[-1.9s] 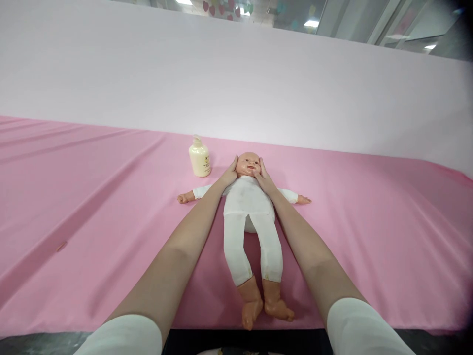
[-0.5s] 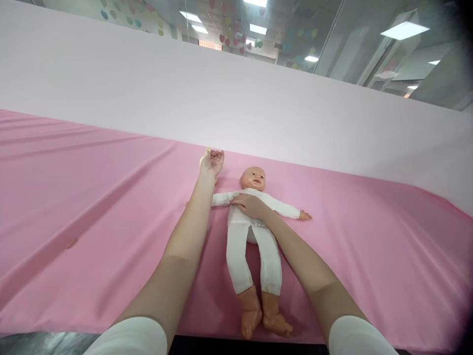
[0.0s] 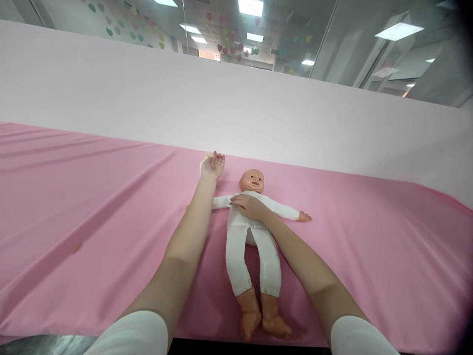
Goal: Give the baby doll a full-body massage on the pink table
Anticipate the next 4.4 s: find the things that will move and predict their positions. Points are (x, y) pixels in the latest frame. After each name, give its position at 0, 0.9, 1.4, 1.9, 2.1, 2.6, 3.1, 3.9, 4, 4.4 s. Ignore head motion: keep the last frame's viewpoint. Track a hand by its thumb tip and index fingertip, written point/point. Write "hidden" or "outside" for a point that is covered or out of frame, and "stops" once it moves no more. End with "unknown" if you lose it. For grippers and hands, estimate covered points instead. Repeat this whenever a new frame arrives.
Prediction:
left hand: (208, 156)/(212, 152) (304, 200)/(307, 164) unknown
right hand: (238, 206)/(228, 207) (298, 173)/(284, 148) unknown

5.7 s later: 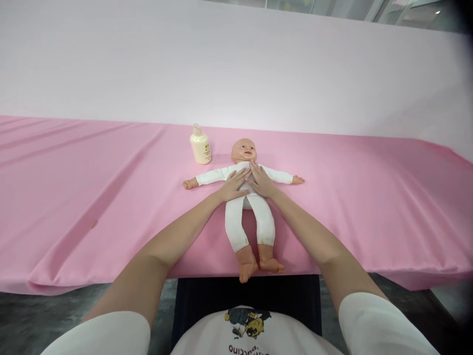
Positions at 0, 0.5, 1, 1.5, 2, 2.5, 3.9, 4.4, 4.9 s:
left hand: (252, 191)/(252, 171) (244, 176)/(245, 166) (239, 171)/(243, 164) (243, 177)/(245, 167) (245, 181)/(249, 171) (246, 187)/(255, 184) (238, 175)/(239, 166) (245, 188)/(254, 184) (239, 176)/(243, 167)
right hand: (246, 179)/(249, 163) (252, 180)/(251, 169) (252, 190)/(241, 187) (260, 176)/(256, 187) (260, 174)/(255, 172) (257, 178)/(252, 167) (256, 183)/(253, 188) (253, 184)/(246, 173) (257, 180)/(250, 182)

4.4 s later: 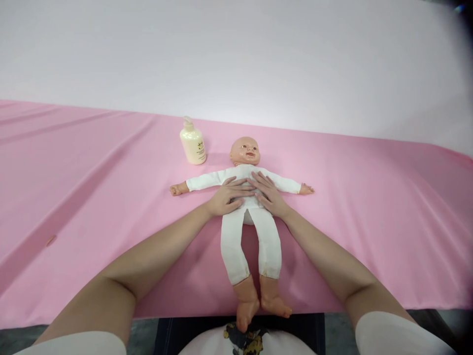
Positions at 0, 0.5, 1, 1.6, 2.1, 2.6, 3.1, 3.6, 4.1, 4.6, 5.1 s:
left hand: (245, 201)/(256, 195) (238, 184)/(243, 173) (243, 192)/(250, 177) (233, 179)/(232, 171) (227, 178)/(229, 178) (227, 180)/(228, 179) (227, 181)/(225, 178) (229, 180)/(230, 166) (227, 177)/(219, 171) (220, 173)/(213, 164) (220, 180)/(226, 160)
right hand: (255, 194)/(247, 180) (260, 192)/(251, 192) (256, 194)/(250, 177) (270, 179)/(267, 176) (266, 183)/(269, 185) (265, 183)/(275, 175) (264, 183)/(284, 166) (264, 181)/(290, 163) (273, 174)/(276, 168) (283, 171)/(290, 168) (276, 182)/(273, 166)

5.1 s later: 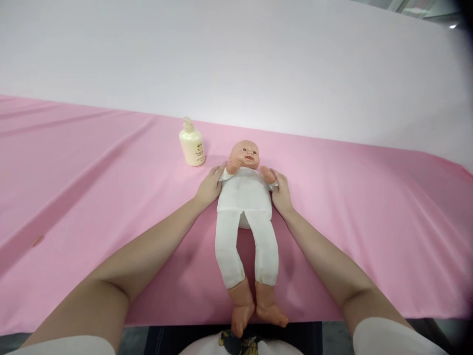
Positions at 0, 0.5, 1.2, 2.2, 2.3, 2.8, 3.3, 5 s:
left hand: (218, 182)/(225, 162) (220, 176)/(213, 162) (221, 180)/(232, 167) (212, 168)/(210, 158) (212, 168)/(212, 157) (216, 170)/(218, 159) (214, 168)/(209, 151) (219, 172)/(195, 152)
right hand: (274, 185)/(272, 169) (271, 181)/(282, 172) (269, 188)/(265, 173) (282, 176)/(299, 160) (280, 177)/(295, 159) (279, 177)/(292, 159) (282, 177)/(293, 159) (291, 175)/(294, 164)

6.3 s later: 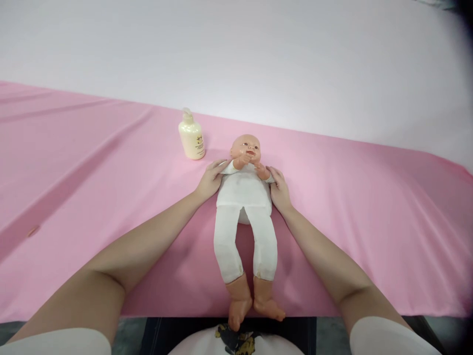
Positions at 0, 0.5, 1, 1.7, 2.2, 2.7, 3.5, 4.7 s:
left hand: (225, 171)/(233, 161) (221, 167)/(211, 152) (225, 173)/(229, 157) (221, 173)/(221, 156) (222, 173)/(214, 153) (220, 177)/(229, 162) (220, 170)/(214, 153) (220, 173)/(222, 159)
right hand: (271, 180)/(266, 168) (279, 173)/(279, 170) (270, 180)/(268, 167) (273, 180)/(272, 168) (275, 178)/(277, 167) (271, 182)/(267, 171) (277, 176)/(277, 169) (274, 177)/(272, 169)

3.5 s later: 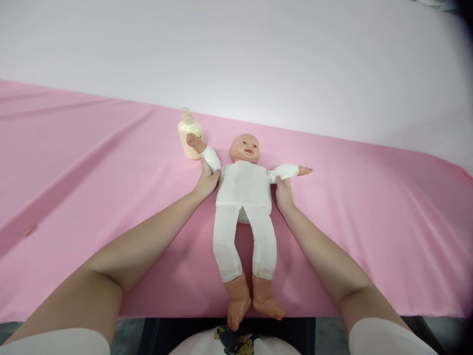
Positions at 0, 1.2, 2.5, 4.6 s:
left hand: (220, 170)/(214, 153) (219, 173)/(222, 159) (217, 171)/(219, 160) (222, 169)/(218, 164)

